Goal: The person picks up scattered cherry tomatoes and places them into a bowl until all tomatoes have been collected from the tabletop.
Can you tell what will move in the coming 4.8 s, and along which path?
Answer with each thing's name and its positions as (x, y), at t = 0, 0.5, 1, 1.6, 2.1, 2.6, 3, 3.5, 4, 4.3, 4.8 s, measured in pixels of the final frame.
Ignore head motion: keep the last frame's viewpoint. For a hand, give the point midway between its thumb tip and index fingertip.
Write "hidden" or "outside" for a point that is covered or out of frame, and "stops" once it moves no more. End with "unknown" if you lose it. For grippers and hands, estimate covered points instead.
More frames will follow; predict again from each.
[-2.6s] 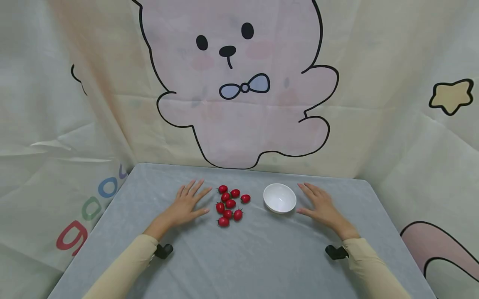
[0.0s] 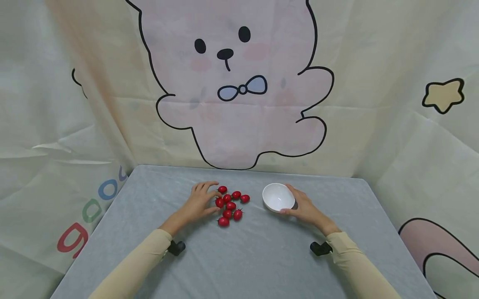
red cherry tomato: (219, 203) (227, 198) (240, 195) (257, 192) (267, 193) (269, 198) (281, 202) stops
left hand: (223, 205) (232, 200) (243, 197) (260, 193) (271, 194) (273, 198) (274, 199) (272, 198) (256, 194) (242, 191) (228, 187)

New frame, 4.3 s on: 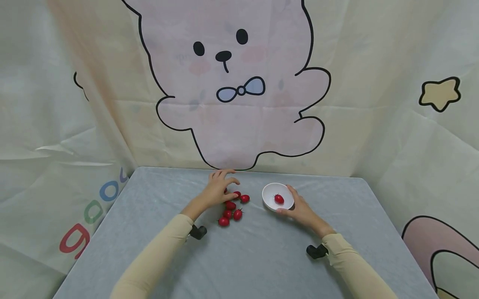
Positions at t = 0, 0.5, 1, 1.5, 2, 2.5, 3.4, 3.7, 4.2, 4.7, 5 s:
red cherry tomato: (222, 190) (222, 190) (222, 190) (222, 190) (222, 190) (221, 189) (237, 183) (247, 183) (262, 188) (269, 192) (269, 194)
left hand: (241, 191) (228, 188) (229, 191) (228, 191) (227, 192) (225, 192) (241, 186) (251, 186) (267, 191) (273, 196) (275, 197)

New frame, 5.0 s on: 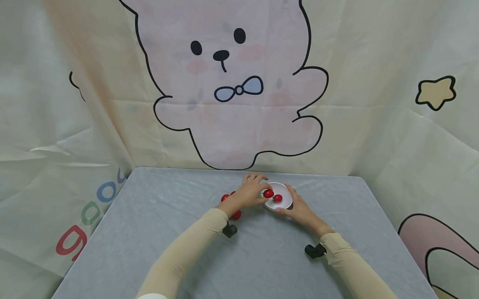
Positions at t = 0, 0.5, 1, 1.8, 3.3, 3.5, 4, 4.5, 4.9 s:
left hand: (273, 196) (273, 196) (272, 195) (254, 189) (230, 198) (229, 199) (227, 199) (227, 200) (226, 196)

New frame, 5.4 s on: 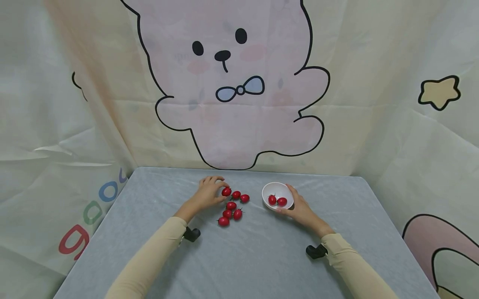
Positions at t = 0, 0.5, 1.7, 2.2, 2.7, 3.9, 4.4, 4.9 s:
red cherry tomato: (226, 191) (235, 189) (261, 188) (273, 188) (277, 190) (274, 195) stops
left hand: (231, 194) (240, 192) (266, 190) (278, 191) (282, 191) (273, 188) (260, 190) (238, 205)

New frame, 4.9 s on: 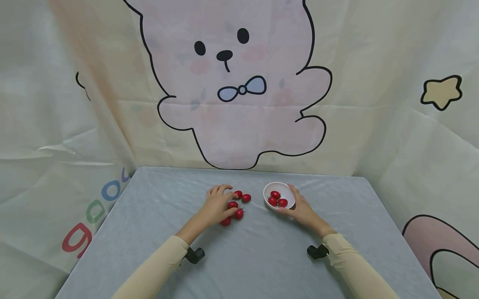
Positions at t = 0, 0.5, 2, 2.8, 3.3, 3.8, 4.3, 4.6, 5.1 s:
red cherry tomato: (226, 222) (226, 222) (225, 220) (233, 207) (256, 199) (273, 194) stops
left hand: (240, 205) (229, 218) (229, 223) (236, 209) (260, 202) (277, 197) (286, 194) (286, 193) (275, 189)

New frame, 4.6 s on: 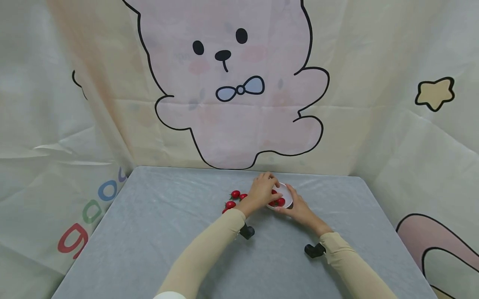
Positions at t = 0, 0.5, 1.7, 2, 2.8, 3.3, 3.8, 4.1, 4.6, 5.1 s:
left hand: (284, 192) (273, 188) (240, 193) stops

